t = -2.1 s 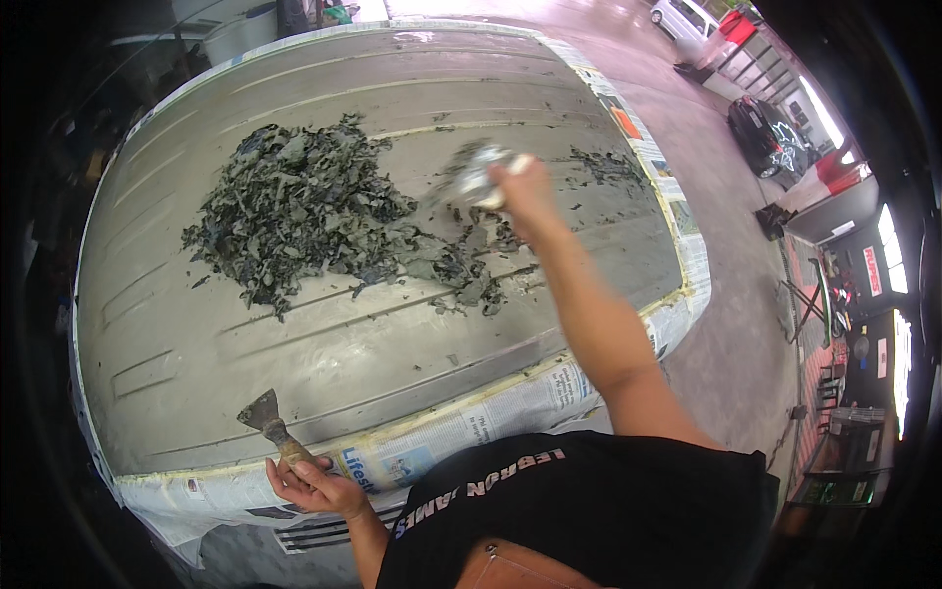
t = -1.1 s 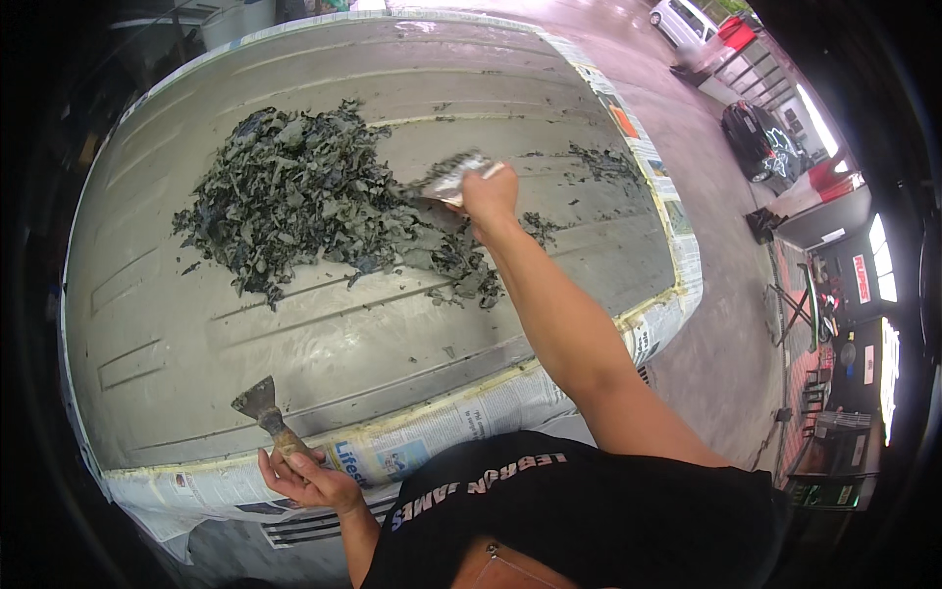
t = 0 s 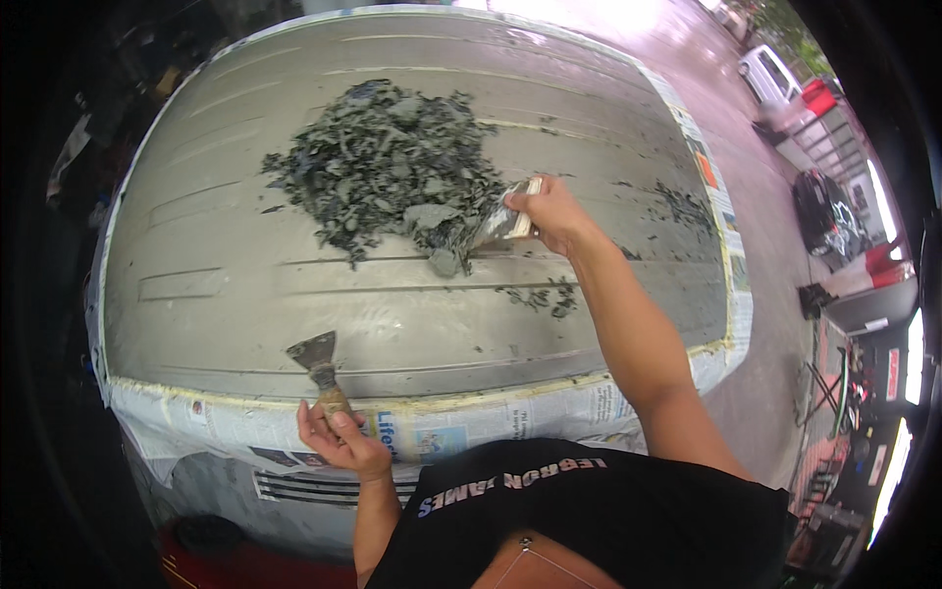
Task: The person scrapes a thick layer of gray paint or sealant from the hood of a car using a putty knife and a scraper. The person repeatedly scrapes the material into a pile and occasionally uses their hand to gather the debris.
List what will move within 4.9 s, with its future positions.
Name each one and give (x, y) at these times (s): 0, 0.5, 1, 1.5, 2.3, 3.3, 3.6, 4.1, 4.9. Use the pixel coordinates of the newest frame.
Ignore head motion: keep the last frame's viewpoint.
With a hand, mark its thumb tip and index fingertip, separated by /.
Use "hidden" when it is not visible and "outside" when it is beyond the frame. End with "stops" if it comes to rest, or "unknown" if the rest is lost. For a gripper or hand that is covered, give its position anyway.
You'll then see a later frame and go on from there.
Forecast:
wide metal scraper: (506, 218) (373, 139) (578, 146) (694, 242) (634, 234) (625, 237) (619, 239) (569, 178) (602, 246)
left hand: (335, 414)/(300, 400) (339, 414)/(304, 399) (331, 412)/(299, 397) (326, 406)/(295, 390) stops
right hand: (507, 199)/(508, 194) (369, 110)/(377, 120) (586, 143)/(585, 136) (698, 241)/(698, 229) (653, 222)/(640, 207) (637, 227)/(618, 212) (622, 230)/(603, 212) (582, 180)/(566, 156) (604, 239)/(592, 211)

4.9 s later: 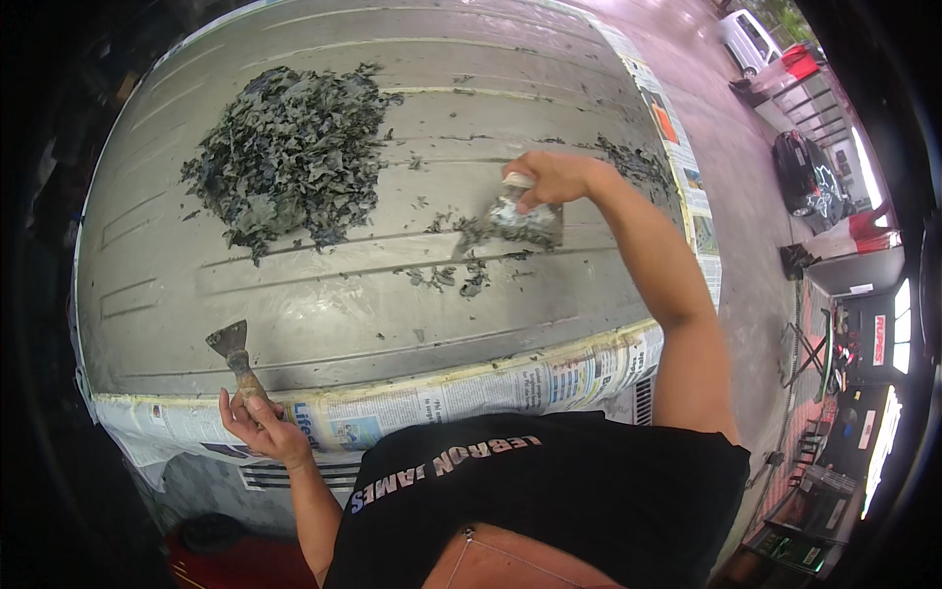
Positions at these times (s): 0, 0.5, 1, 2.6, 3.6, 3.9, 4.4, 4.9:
narrow putty knife with wooden handle: (240, 364) (238, 365) (237, 363) (171, 214) (188, 132) (197, 136) (180, 165) (164, 185)
wide metal scraper: (524, 214) (635, 181) (631, 202) (317, 135) (246, 131) (251, 85) (247, 87) (243, 63)
left hand: (248, 402)/(223, 391) (246, 399)/(220, 389) (244, 396)/(218, 386) (160, 252)/(165, 238) (171, 152)/(182, 141) (186, 155)/(197, 150) (178, 174)/(174, 169) (164, 210)/(150, 197)
right hand: (524, 206)/(511, 176) (634, 181)/(629, 161) (637, 199)/(626, 179) (319, 136)/(327, 132) (254, 124)/(256, 110) (264, 93)/(266, 74) (272, 90)/(274, 76) (262, 56)/(265, 53)

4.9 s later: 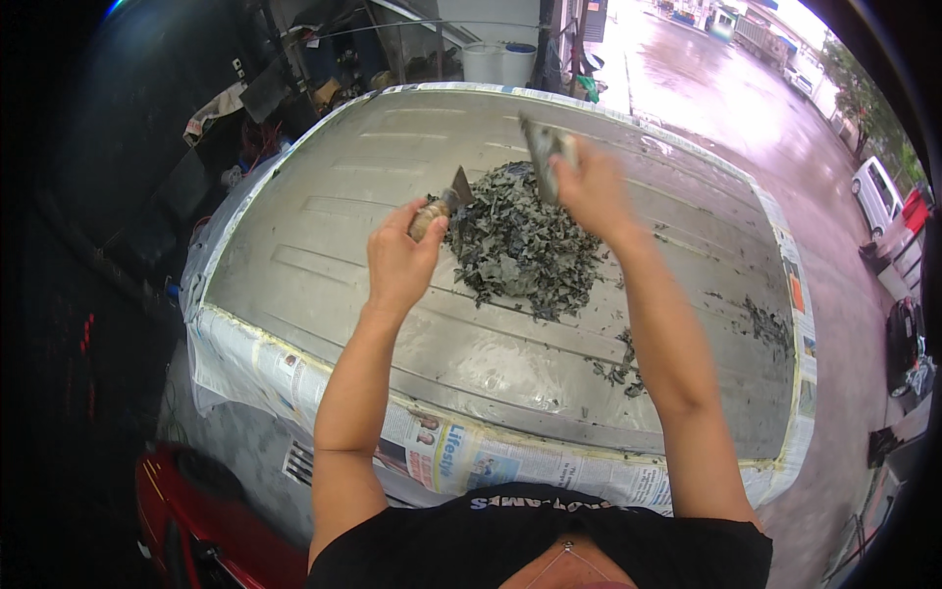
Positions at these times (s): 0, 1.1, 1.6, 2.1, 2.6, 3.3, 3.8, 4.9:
narrow putty knife with wooden handle: (446, 203) (416, 259) (373, 371) (388, 365) (383, 368) (387, 368) stops
wide metal scraper: (546, 155) (610, 100) (731, 362) (666, 356) (697, 400) (679, 394) (673, 390) (680, 357)
left hand: (441, 221)/(425, 203) (398, 292)/(396, 270) (385, 401)/(359, 384) (399, 398)/(373, 380) (396, 400)/(370, 383) (397, 398)/(374, 380) (395, 398)/(371, 380) (401, 399)/(379, 380)
right hand: (564, 159)/(561, 156) (600, 103)/(605, 107) (744, 350)/(741, 346) (680, 348)/(679, 344) (709, 393)/(711, 388) (692, 396)/(698, 395) (684, 390)/(691, 387) (688, 360)/(699, 353)

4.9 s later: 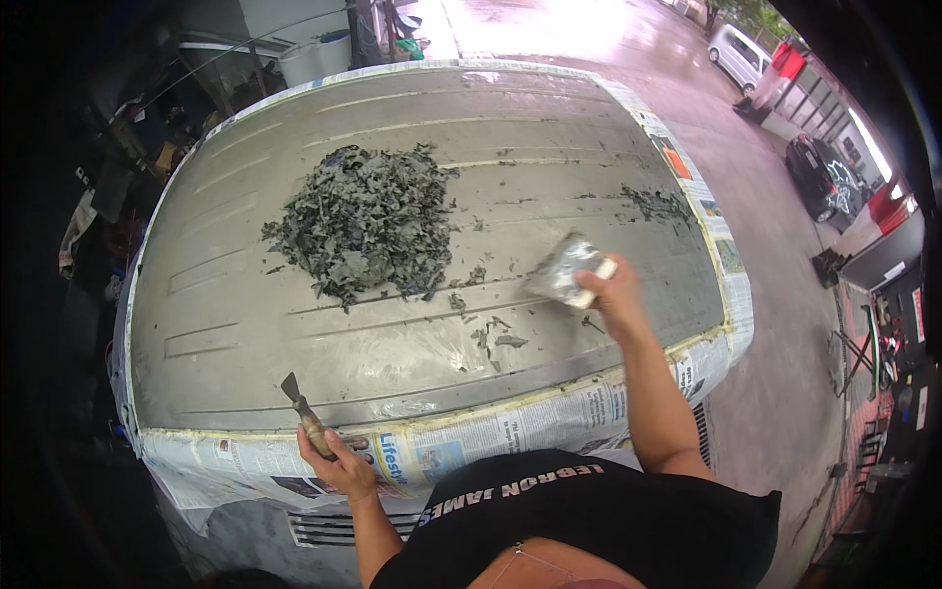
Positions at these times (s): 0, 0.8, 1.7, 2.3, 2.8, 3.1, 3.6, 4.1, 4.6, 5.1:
wide metal scraper: (570, 272) (633, 223) (503, 260) (634, 274) (470, 253) (546, 228) (507, 226) (525, 218) (661, 309) (571, 270)
right hand: (579, 273)/(589, 260) (643, 221)/(637, 201) (519, 247)/(500, 228) (635, 260)/(634, 247) (476, 239)/(475, 225) (541, 221)/(535, 204) (506, 235)/(497, 216) (534, 214)/(532, 196) (667, 303)/(669, 295) (581, 266)/(585, 257)

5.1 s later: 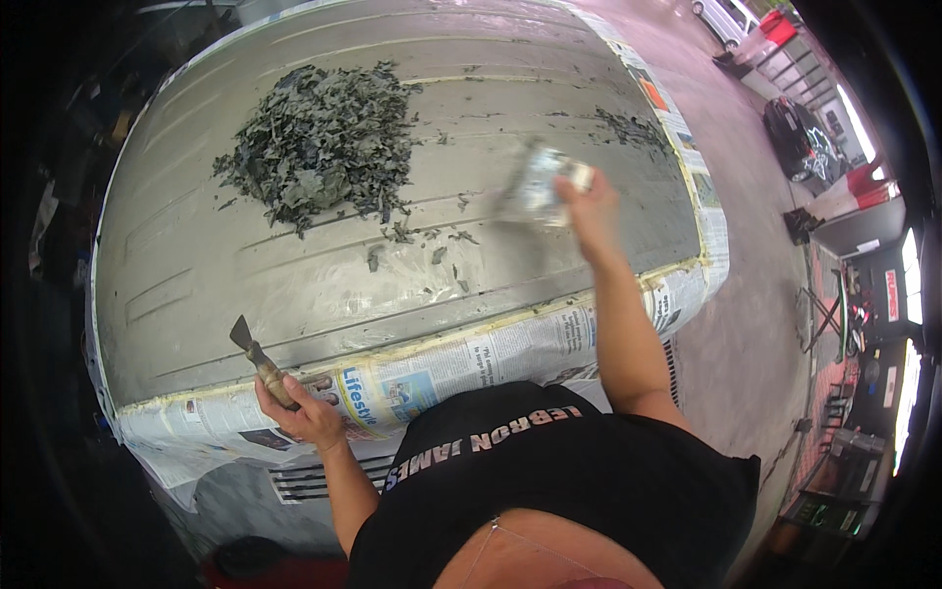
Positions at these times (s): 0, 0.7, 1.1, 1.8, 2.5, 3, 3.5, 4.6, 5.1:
wide metal scraper: (545, 186) (475, 143) (553, 143) (484, 142) (370, 178) (533, 236) (380, 173) (379, 223) (358, 247)
right hand: (556, 182)/(560, 174) (485, 137)/(485, 122) (552, 131)/(542, 123) (488, 133)/(482, 122) (385, 161)/(395, 148) (544, 221)/(548, 208) (393, 159)/(406, 150) (402, 243)/(374, 237) (392, 236)/(373, 237)

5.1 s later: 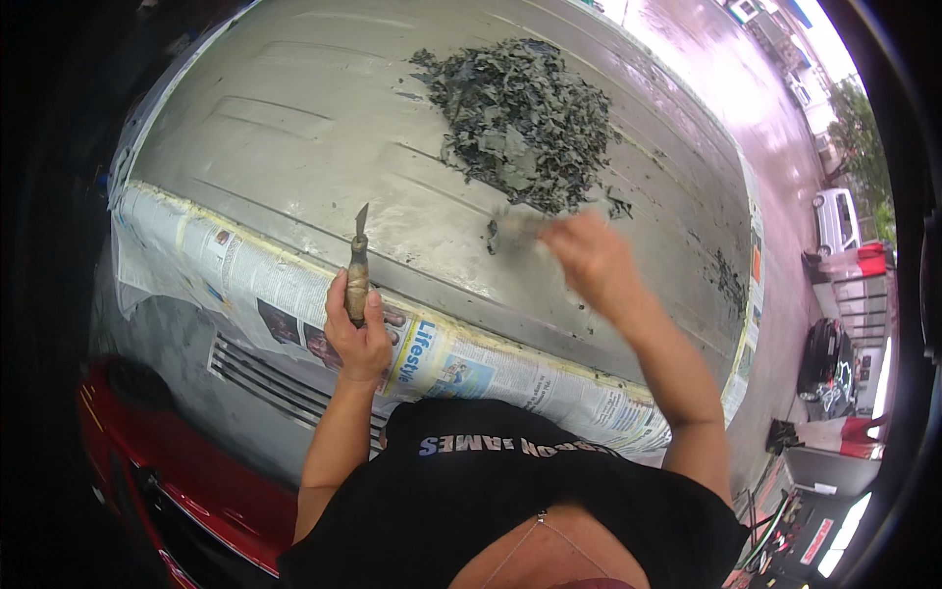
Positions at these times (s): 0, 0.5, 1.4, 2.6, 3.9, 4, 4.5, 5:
narrow putty knife with wooden handle: (359, 256) (361, 257) (342, 246) (440, 280) (424, 290) (420, 291) (378, 279) (380, 277)
wide metal scraper: (523, 231) (523, 122) (638, 72) (694, 196) (676, 335) (682, 336) (760, 353) (738, 330)
left hand: (371, 296)/(340, 273) (372, 297)/(342, 272) (351, 283)/(321, 259) (451, 325)/(428, 289) (437, 326)/(406, 297) (435, 328)/(403, 299) (390, 322)/(372, 295) (389, 317)/(373, 295)
right hand: (557, 245)/(544, 234) (549, 160)/(537, 150) (646, 121)/(650, 114) (705, 220)/(705, 219) (683, 335)/(685, 324) (688, 336)/(690, 325) (768, 356)/(768, 356) (748, 329)/(750, 325)

